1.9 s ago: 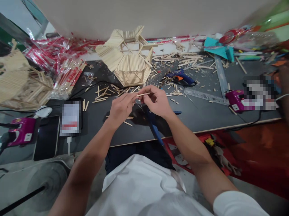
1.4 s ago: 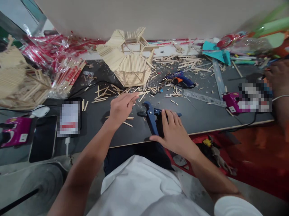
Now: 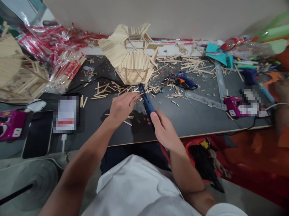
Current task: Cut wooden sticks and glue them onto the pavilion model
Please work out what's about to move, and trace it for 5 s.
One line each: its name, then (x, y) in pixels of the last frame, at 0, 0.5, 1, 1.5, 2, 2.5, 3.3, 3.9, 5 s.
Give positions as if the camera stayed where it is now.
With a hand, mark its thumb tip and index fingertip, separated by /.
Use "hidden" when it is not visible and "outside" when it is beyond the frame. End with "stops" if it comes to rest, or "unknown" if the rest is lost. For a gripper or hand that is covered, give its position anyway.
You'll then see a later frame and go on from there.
blue-handled cutter: (149, 108) (150, 107) (148, 106) (147, 106) (145, 104) (143, 103) (144, 110) (145, 110) (142, 105)
blue and orange glue gun: (182, 80) (182, 80) (182, 80) (182, 80) (182, 80) (182, 80) (182, 80) (182, 80) (204, 51)
thin wooden stick: (141, 94) (142, 94) (141, 94) (140, 94) (139, 94) (137, 93) (127, 80) (141, 85) hidden
left hand: (139, 96)/(140, 96) (139, 96)/(140, 96) (139, 96)/(139, 96) (139, 95)/(139, 96) (136, 95)/(138, 97) (135, 94)/(137, 96) (128, 90)/(128, 82) (142, 95)/(141, 88) (140, 56)/(136, 50)
right hand: (152, 112)/(145, 110) (155, 112)/(146, 114) (153, 112)/(144, 114) (152, 112)/(146, 118) (149, 109)/(146, 120) (146, 110)/(145, 118) (145, 119)/(152, 105) (143, 117)/(151, 103) (193, 59)/(197, 59)

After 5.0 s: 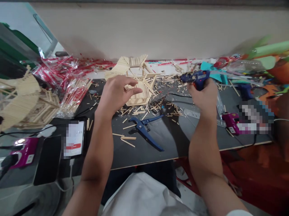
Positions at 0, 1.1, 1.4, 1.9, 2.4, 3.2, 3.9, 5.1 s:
blue and orange glue gun: (198, 78) (169, 73) (169, 73) (170, 73) (169, 72) (172, 71) (173, 69) (180, 94)
left hand: (141, 90)/(138, 85) (148, 94)/(146, 90) (148, 94)/(146, 89) (147, 95)/(146, 91) (148, 96)/(148, 92) (149, 97)/(148, 92) (154, 96)/(153, 90) (154, 97)/(152, 91)
right hand: (189, 84)/(192, 83) (168, 83)/(175, 80) (169, 83)/(175, 80) (168, 82)/(175, 80) (167, 82)/(173, 79) (171, 80)/(174, 77) (172, 79)/(180, 75) (177, 97)/(183, 99)

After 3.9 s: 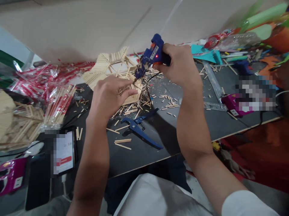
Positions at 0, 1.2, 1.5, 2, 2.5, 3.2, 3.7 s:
blue and orange glue gun: (152, 55) (171, 84) (171, 92) stops
right hand: (156, 68)/(163, 61) (169, 87)/(176, 89) (157, 74)/(157, 72) (129, 89)/(138, 87) (126, 90)/(136, 87) (130, 91)/(134, 87) (133, 84)/(138, 85)

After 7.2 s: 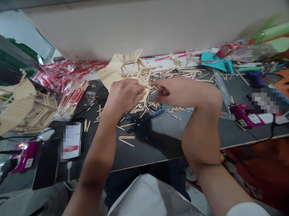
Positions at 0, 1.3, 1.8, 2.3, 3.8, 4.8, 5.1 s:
blue-handled cutter: (143, 124) (143, 124) (143, 124) (143, 124) (143, 132) (161, 137) (160, 137)
left hand: (144, 92)/(143, 94) (142, 92)/(142, 84) (143, 94)/(140, 93) (138, 115)/(135, 116) (114, 132)/(116, 130) (117, 132)/(119, 124) (117, 132)/(119, 130)
right hand: (155, 99)/(150, 90) (157, 99)/(153, 90) (163, 100)/(158, 87) (147, 93)/(140, 87) (139, 127)/(140, 117) (161, 143)/(159, 128) (158, 143)/(156, 128)

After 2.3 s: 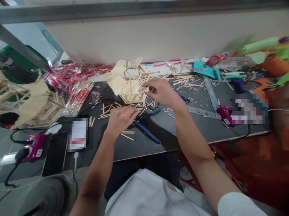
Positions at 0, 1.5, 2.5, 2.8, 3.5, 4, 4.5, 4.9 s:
blue-handled cutter: (144, 123) (142, 127) (157, 132) (157, 132) stops
thin wooden stick: hidden hidden hidden hidden hidden (111, 107) (129, 115) (149, 98)
left hand: (139, 111)/(136, 113) (117, 127)/(118, 126) (119, 127)/(121, 121) (119, 127)/(120, 126) (106, 115)/(107, 112) (108, 109)/(110, 108) (130, 115)/(131, 117) (152, 98)/(152, 100)
right hand: (146, 93)/(141, 88) (138, 123)/(140, 115) (157, 137)/(156, 124) (155, 138)/(154, 124) (153, 136)/(154, 125) (152, 135)/(154, 124) (164, 121)/(164, 114) (152, 89)/(150, 87)

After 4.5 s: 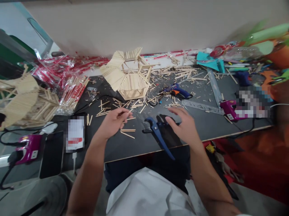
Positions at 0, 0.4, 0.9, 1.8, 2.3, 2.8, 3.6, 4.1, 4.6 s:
thin wooden stick: (129, 113) (151, 94) (149, 89) (148, 87) (149, 84) (148, 84) (138, 104) (137, 105) (143, 101)
left hand: (130, 113)/(131, 114) (154, 94)/(154, 96) (150, 89)/(153, 90) (146, 88)/(150, 89) (147, 88)/(149, 89) (148, 89)/(147, 90) (141, 109)/(137, 112) (140, 106)/(139, 112) (115, 94)/(132, 100)
right hand: (167, 118)/(166, 111) (154, 84)/(152, 81) (143, 82)/(146, 81) (141, 82)/(147, 82) (144, 84)/(149, 84) (144, 85)/(148, 84) (137, 104)/(139, 106) (138, 103)/(140, 106) (146, 96)/(148, 99)

